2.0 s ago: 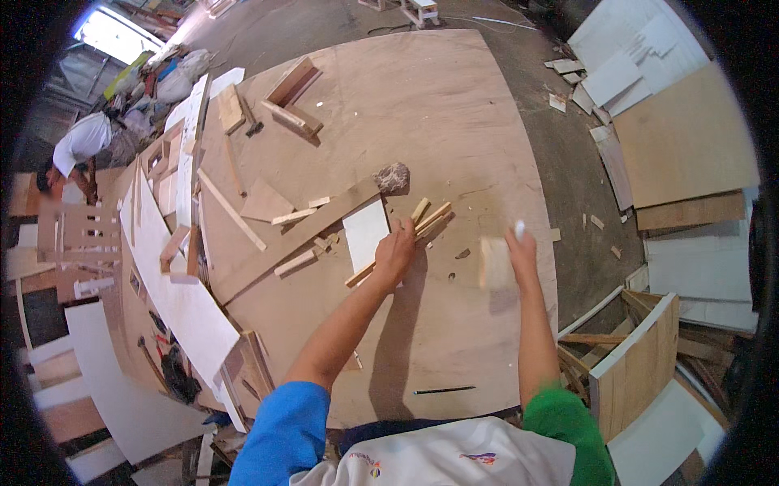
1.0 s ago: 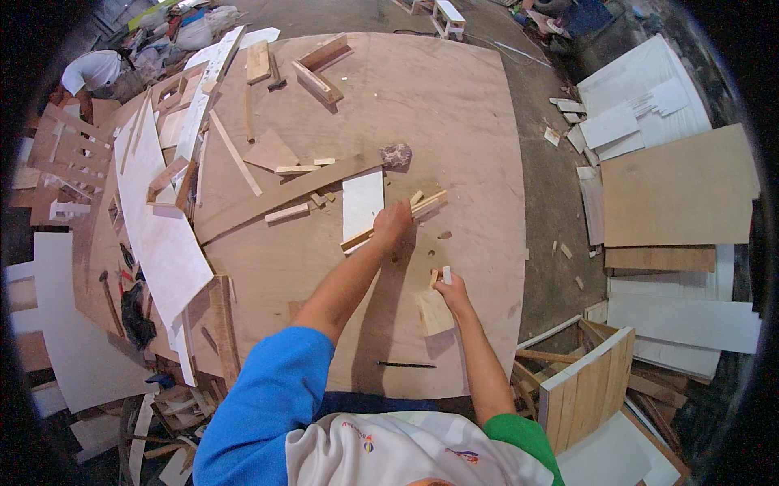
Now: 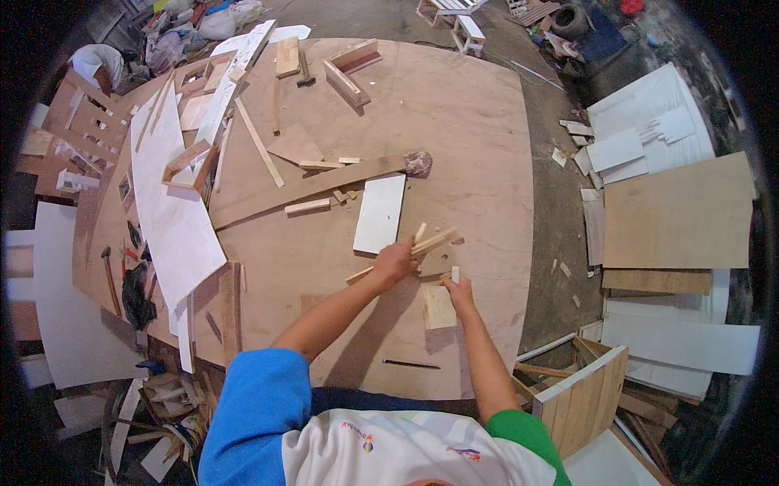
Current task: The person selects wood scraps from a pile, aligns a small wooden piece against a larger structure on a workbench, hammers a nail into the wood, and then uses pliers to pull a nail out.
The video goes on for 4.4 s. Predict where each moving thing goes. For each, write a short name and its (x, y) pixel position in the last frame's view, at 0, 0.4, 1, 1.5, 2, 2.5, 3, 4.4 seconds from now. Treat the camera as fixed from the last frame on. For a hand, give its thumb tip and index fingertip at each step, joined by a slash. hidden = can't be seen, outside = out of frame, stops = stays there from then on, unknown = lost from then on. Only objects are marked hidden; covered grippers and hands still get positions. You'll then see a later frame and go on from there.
bundle of thin wooden strips: (402, 256) (328, 243) (332, 294) (284, 217) (279, 199) (282, 200) (233, 109) (215, 460)
square wooden block: (438, 306) (411, 268) (407, 317) (372, 357) (366, 354) (367, 350) (378, 350) (276, 433)
small white wood offcut: (455, 275) (426, 237) (399, 280) (380, 317) (377, 315) (379, 313) (396, 311) (235, 413)
white rectangular board: (380, 214) (380, 214) (374, 262) (363, 292) (362, 291) (364, 287) (377, 286) (223, 421)
long brown plywood strip: (307, 187) (307, 187) (307, 187) (307, 187) (311, 192) (306, 195) (254, 113) (204, 443)
left hand: (414, 260)/(410, 236) (338, 241)/(327, 231) (344, 294)/(344, 287) (298, 213)/(295, 201) (289, 204)/(284, 190) (289, 197)/(293, 188) (237, 119)/(231, 101) (207, 453)/(205, 452)
right hand: (444, 280)/(442, 280) (414, 243)/(412, 241) (386, 293)/(391, 291) (364, 325)/(367, 321) (361, 323)/(363, 318) (362, 320)/(365, 316) (379, 316)/(380, 311) (243, 427)/(243, 420)

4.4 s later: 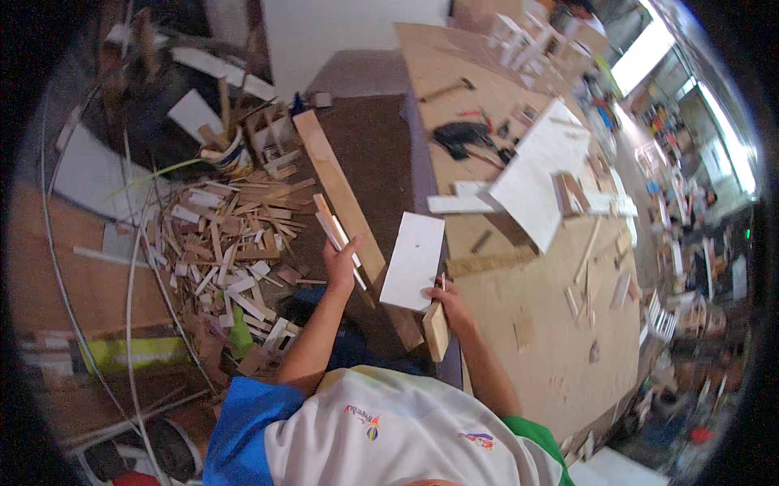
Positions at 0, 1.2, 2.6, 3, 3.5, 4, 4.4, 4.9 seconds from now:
bundle of thin wooden strips: (341, 243) (232, 275) (215, 245) (218, 239) (238, 248) (215, 244) (206, 219) (215, 230)
square wooden block: (436, 330) (283, 176) (233, 165) (251, 161) (249, 195) (192, 228) (202, 203) (202, 221)
small white wood offcut: (443, 282) hidden (212, 185) (232, 187) (200, 200) (173, 212) (187, 186) (208, 170)
white rectangular board: (413, 261) (251, 181) (172, 196) stops
long brown plywood strip: (354, 225) (227, 262) (204, 242) (211, 228) (220, 232) hidden hidden hidden
left hand: (358, 236)/(345, 226) (220, 266)/(217, 279) (203, 241)/(203, 253) (206, 233)/(208, 242) (225, 245)/(228, 250) (202, 242)/(205, 246) (200, 208)/(201, 219) (203, 225)/(206, 235)
right hand: (428, 291)/(424, 286) (260, 168)/(265, 175) (213, 187)/(217, 194) (236, 185)/(241, 191) (236, 201)/(242, 207) (170, 221)/(178, 221) (182, 196)/(188, 195) (196, 165)/(199, 174)

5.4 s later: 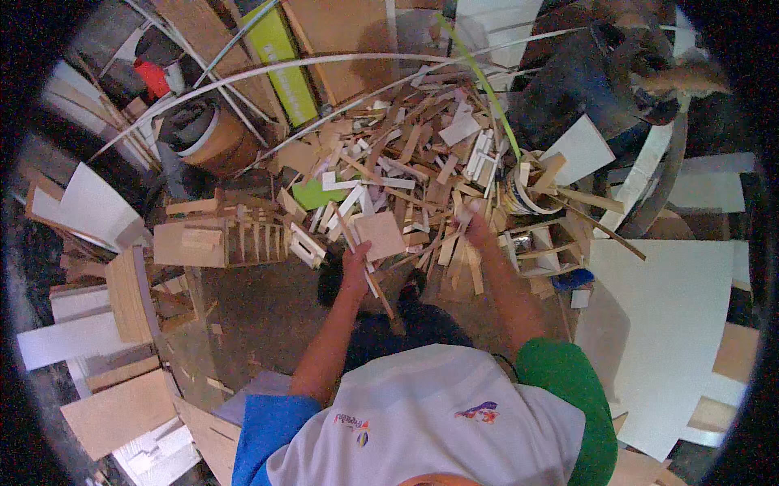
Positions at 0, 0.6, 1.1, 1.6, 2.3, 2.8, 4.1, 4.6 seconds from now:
bundle of thin wooden strips: (363, 261) (377, 251) (389, 253) (393, 254) (390, 254) (387, 256) (357, 252) (391, 236)
square wooden block: (380, 236) (412, 227) (414, 286) (421, 289) (421, 302) (417, 303) (374, 197) (413, 211)
left hand: (364, 246)/(363, 244) (382, 227)/(385, 231) (390, 231)/(398, 231) (401, 241)/(406, 242) (381, 232)/(393, 237) (391, 245)/(395, 241) (343, 238)/(349, 229) (400, 220)/(393, 208)
right hand: (460, 215)/(455, 213) (422, 224)/(419, 212) (402, 256)/(400, 261) (404, 266)/(402, 268) (400, 274)/(400, 268) (395, 273)/(400, 272) (385, 187)/(388, 176) (435, 231)/(431, 217)

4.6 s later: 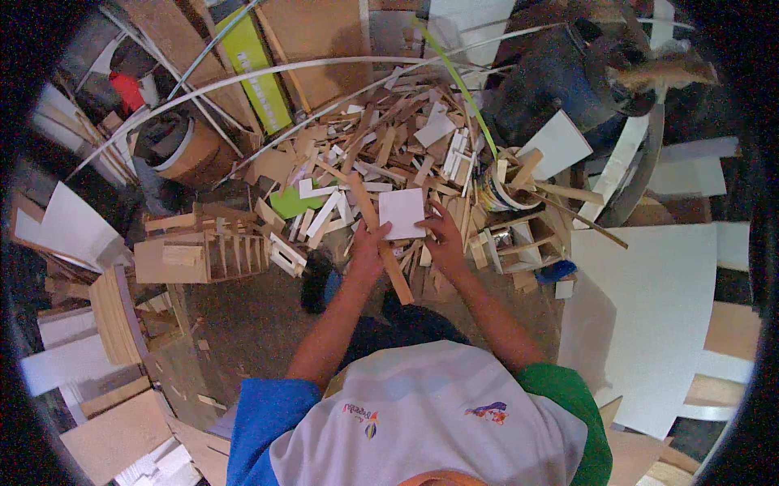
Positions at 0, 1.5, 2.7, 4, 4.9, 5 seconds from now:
bundle of thin wooden strips: (380, 239) (365, 265) hidden hidden hidden hidden
square wooden block: (402, 214) (439, 174) hidden hidden hidden hidden
left hand: (389, 224)/(382, 211) (356, 253)/(358, 250) (351, 247)/(352, 240) (247, 429)/(246, 428) (275, 461)/(287, 464) (278, 464)/(293, 468)
right hand: (424, 234)/(420, 220) (440, 197)/(442, 191) (388, 183)/(387, 190) (213, 403)/(216, 403) (207, 442)/(210, 440) (213, 446)/(216, 443)

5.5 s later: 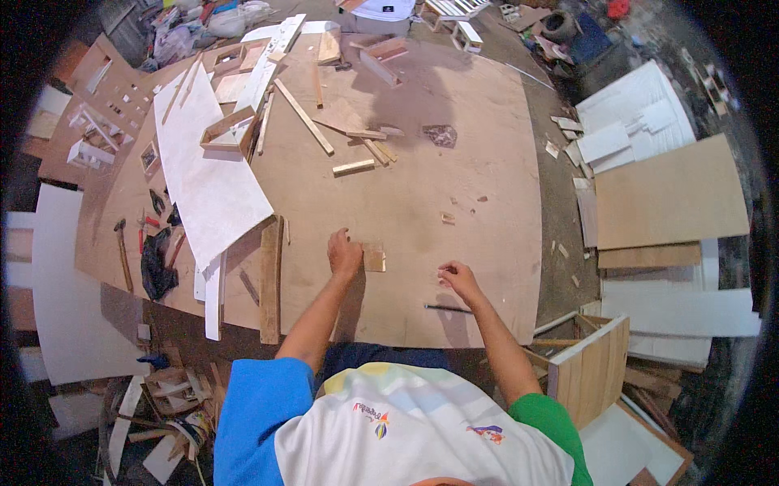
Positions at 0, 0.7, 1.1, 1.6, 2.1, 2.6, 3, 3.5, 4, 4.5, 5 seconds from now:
long pale wooden stick: (376, 151) (372, 149) (389, 167) (415, 238) (419, 271) (355, 286) (271, 361) (202, 393) (148, 373) (113, 319) (96, 293)
claw hammer with wooden handle: (124, 254) (124, 254) (124, 254) (124, 254) (124, 254) (124, 254) (124, 254) (124, 254) (124, 254) (124, 254) (137, 244)
angular thin plywood offcut: (341, 117) (341, 117) (358, 130) (423, 179) (421, 188) (421, 188) (421, 188) (421, 188) (421, 188) hidden hidden
short wooden batten: (366, 134) (366, 134) (385, 146) (399, 163) (399, 163) (399, 163) (399, 163) hidden hidden hidden hidden
left hand: (359, 241)/(345, 228) (357, 227)/(352, 201) (363, 227)/(354, 200) (394, 225)/(394, 224) (418, 258)/(418, 253) (347, 268)/(342, 259) (260, 348)/(250, 346) (194, 401)/(197, 396) (150, 408)/(153, 400) (122, 342)/(127, 337) (108, 306)/(112, 304)
right hand: (439, 271)/(439, 269) (380, 167)/(386, 162) (405, 184)/(408, 186) (435, 275)/(433, 282) (436, 316)/(425, 321) (403, 320)/(397, 315) (343, 351)/(336, 344) (244, 355)/(244, 351) (168, 324)/(167, 322) (122, 274)/(125, 270) (143, 262)/(146, 252)

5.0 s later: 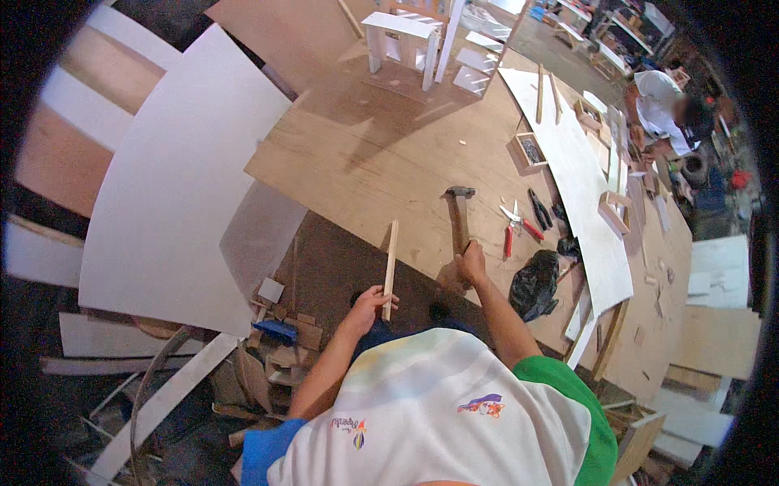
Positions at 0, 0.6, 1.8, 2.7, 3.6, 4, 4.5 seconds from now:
long pale wooden stick: (391, 270) (383, 259) (391, 273) (390, 270) (389, 283) (389, 288) (385, 298)
claw hammer with wooden handle: (463, 231) (457, 272) (428, 243) (423, 245) (428, 262) (433, 254) (438, 276)
left hand: (387, 294)/(391, 292) (384, 263)/(385, 271) (391, 276)/(398, 284) (392, 277)/(397, 287) (390, 285)/(395, 296) (390, 287)/(395, 299) (387, 301)/(392, 310)
right hand: (457, 256)/(470, 246) (444, 287)/(447, 280) (430, 271)/(433, 265) (430, 272)/(434, 265) (435, 284)/(435, 277) (439, 280)/(437, 272) (438, 299)/(439, 294)

